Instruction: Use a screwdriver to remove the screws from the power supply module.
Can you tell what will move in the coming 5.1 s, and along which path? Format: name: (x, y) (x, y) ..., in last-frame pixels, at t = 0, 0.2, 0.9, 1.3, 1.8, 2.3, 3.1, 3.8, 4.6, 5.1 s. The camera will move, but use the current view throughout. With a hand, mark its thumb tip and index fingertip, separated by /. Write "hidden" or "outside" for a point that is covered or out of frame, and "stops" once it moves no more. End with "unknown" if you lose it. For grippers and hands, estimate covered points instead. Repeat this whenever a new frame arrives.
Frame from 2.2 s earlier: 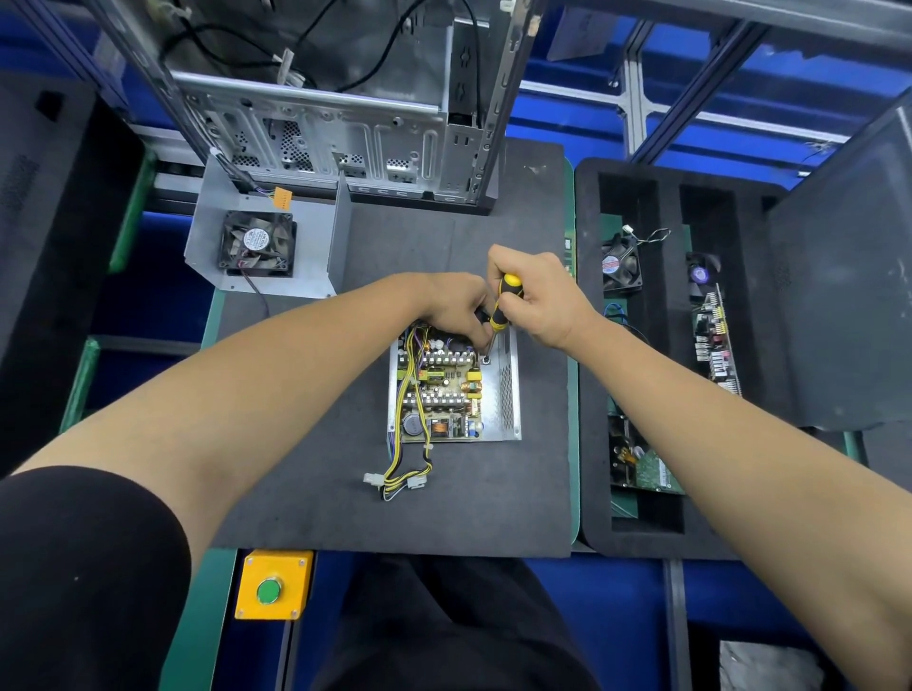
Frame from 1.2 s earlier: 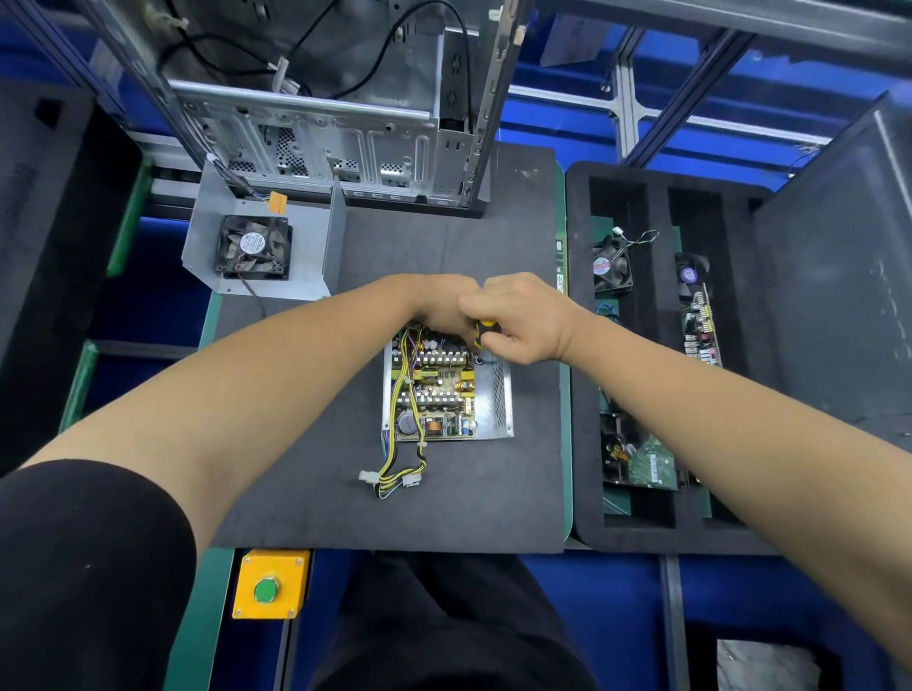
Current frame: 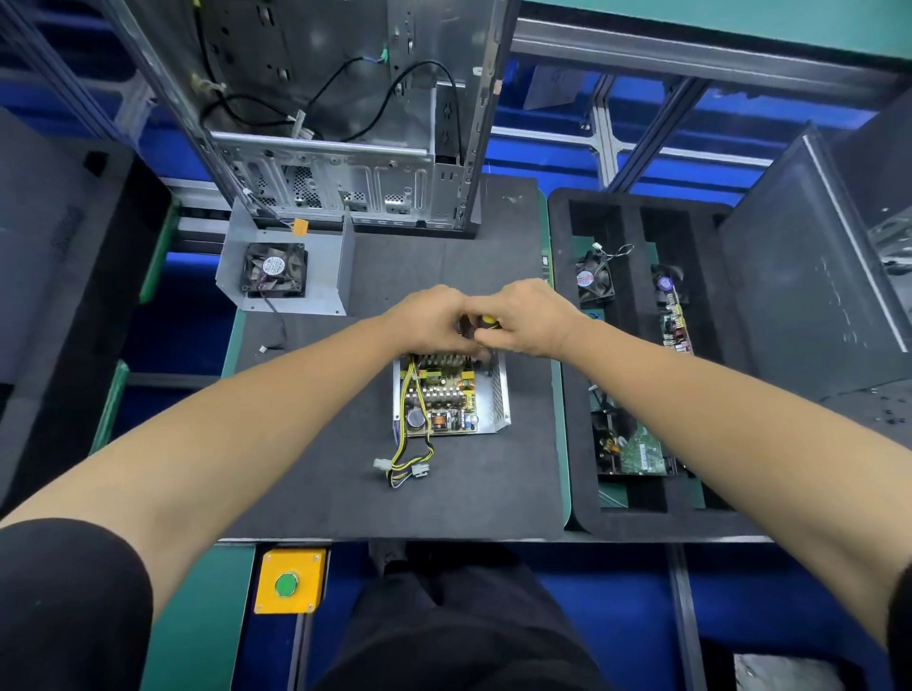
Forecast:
left hand: (490, 357)/(476, 340) (499, 353)/(475, 336) (488, 360)/(495, 327) (494, 351)/(479, 334) (494, 355)/(501, 328) (493, 352)/(483, 338) (494, 351)/(477, 341) (496, 355)/(477, 337) (497, 353)/(483, 331) (502, 351)/(489, 328)

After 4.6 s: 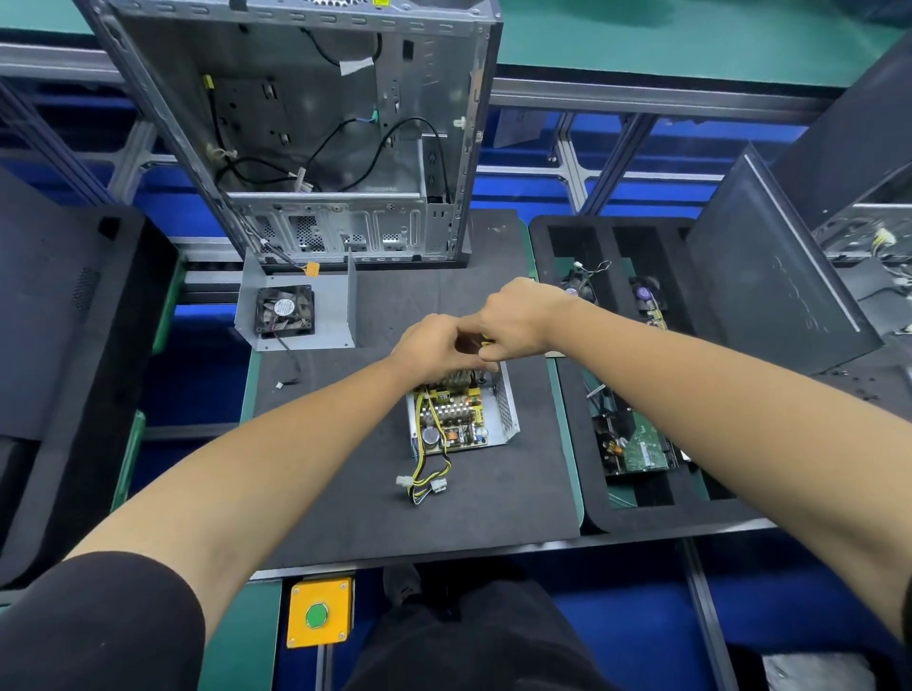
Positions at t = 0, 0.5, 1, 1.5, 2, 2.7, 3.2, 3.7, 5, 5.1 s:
left hand: (500, 367)/(485, 348) (506, 364)/(490, 345) (497, 368)/(490, 350) (504, 365)/(487, 348) (498, 372)/(484, 349) (499, 369)/(486, 354) (505, 369)/(492, 350) (502, 369)/(504, 348) (502, 370)/(496, 350) (497, 374)/(488, 356)
right hand: (478, 341)/(473, 328) (488, 334)/(479, 324) (483, 351)/(469, 334) (484, 340)/(478, 327) (485, 351)/(474, 342) (482, 350)/(475, 330) (488, 340)/(504, 332) (486, 348)/(475, 334) (482, 354)/(467, 333) (486, 349)/(474, 341)

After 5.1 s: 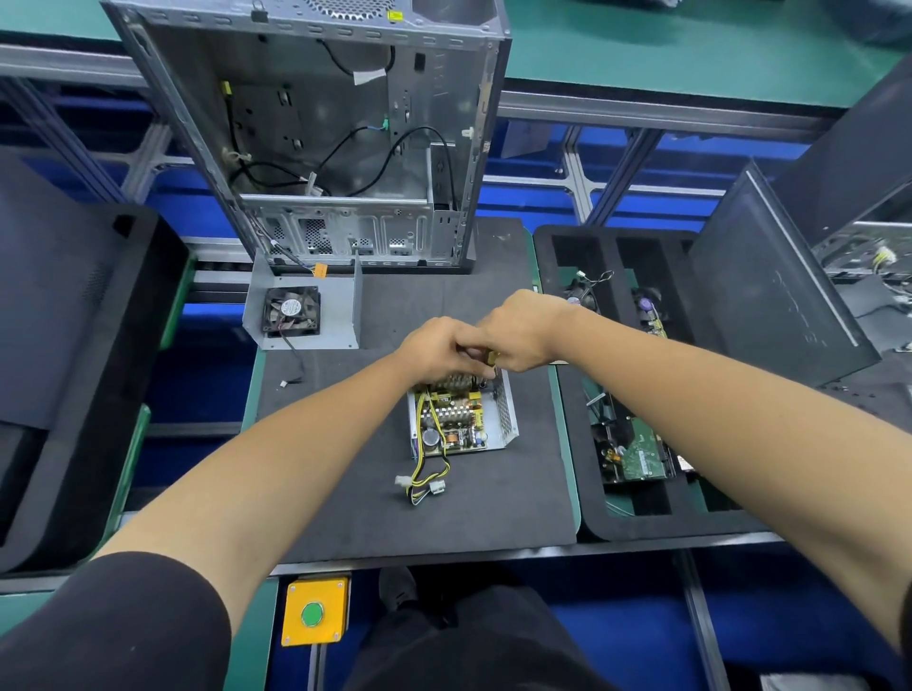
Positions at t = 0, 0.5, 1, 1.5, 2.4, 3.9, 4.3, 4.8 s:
left hand: (498, 378)/(489, 361) (503, 376)/(491, 357) (478, 379)/(476, 358) (472, 347)/(484, 341) (484, 363)/(478, 355) (472, 365)/(473, 360) (476, 365)/(471, 359) (485, 370)/(480, 361)
right hand: (487, 354)/(476, 345) (481, 345)/(491, 334) (488, 345)/(478, 337) (492, 342)/(477, 330) (490, 340)/(480, 329) (483, 334)/(507, 331) stops

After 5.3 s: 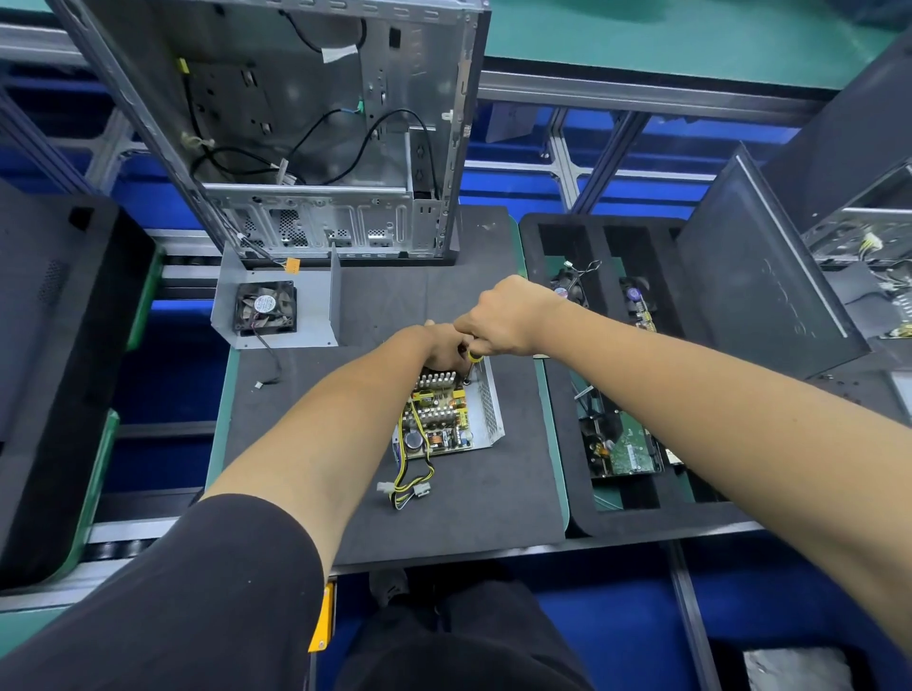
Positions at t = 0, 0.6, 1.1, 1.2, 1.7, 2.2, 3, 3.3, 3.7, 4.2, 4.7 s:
left hand: (469, 367)/(463, 362) (467, 364)/(467, 347) (466, 366)/(465, 354) (464, 367)/(464, 362) (467, 371)/(464, 358) (465, 361)/(463, 359) (475, 372)/(456, 357) (473, 370)/(462, 354) (481, 373)/(463, 358) stops
right hand: (474, 331)/(483, 329) (485, 326)/(478, 340) (477, 337)/(478, 330) (474, 334)/(487, 330) (477, 327)/(459, 320) (455, 336)/(477, 327) (454, 331)/(489, 327) (468, 333)/(455, 320) (465, 336)/(484, 327) (468, 341)/(458, 328) (466, 347)/(475, 329)

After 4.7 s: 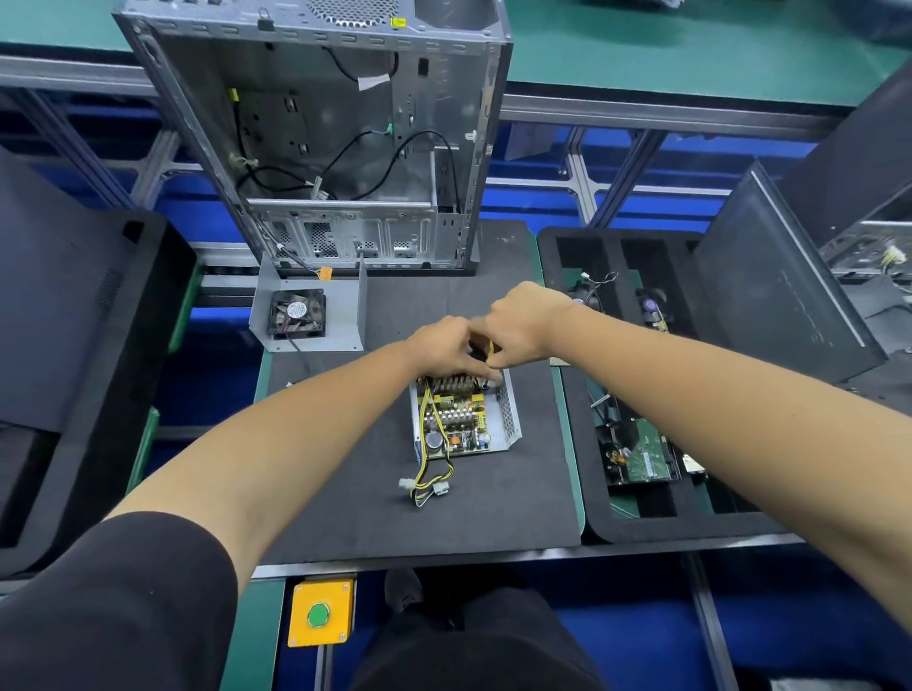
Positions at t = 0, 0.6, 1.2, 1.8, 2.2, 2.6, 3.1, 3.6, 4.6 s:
right hand: (485, 352)/(494, 334) (486, 343)/(514, 335) (493, 340)/(482, 333) (486, 357)/(473, 335) (490, 338)/(500, 332) (492, 346)/(478, 331) (485, 341)/(511, 332) (492, 341)/(481, 336) (485, 344)/(513, 339)

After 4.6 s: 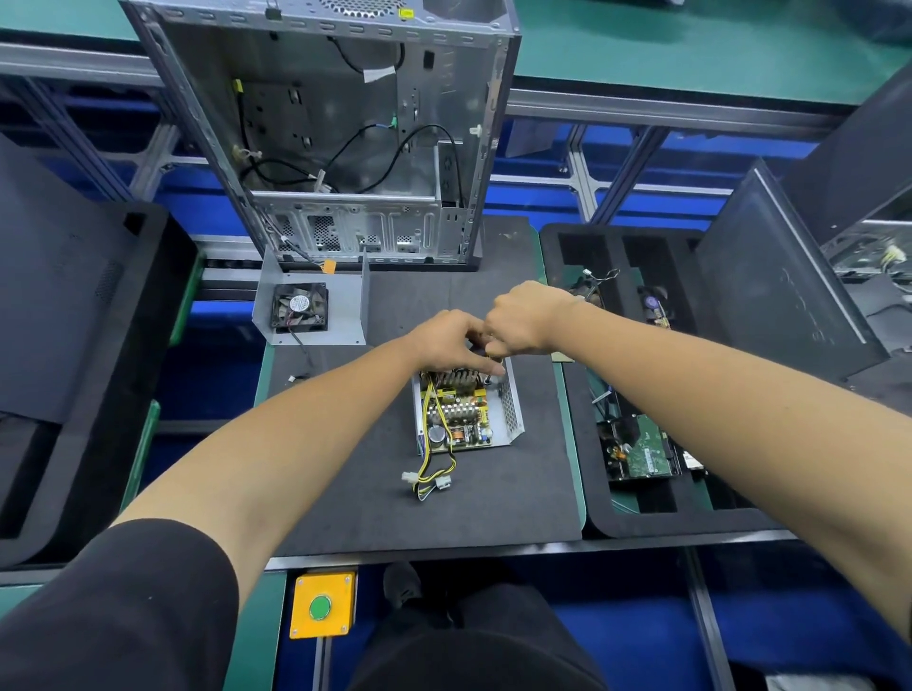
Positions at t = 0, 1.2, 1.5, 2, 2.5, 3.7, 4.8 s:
left hand: (503, 371)/(487, 358) (503, 367)/(494, 349) (506, 369)/(485, 358) (503, 370)/(502, 346) (505, 370)/(492, 347) (501, 369)/(493, 351) (507, 369)/(486, 355)
right hand: (488, 338)/(516, 333) (497, 333)/(488, 326) (487, 335)/(513, 329) (492, 340)/(496, 329) (494, 336)/(485, 326) (496, 352)/(487, 333) (487, 335)/(513, 330)

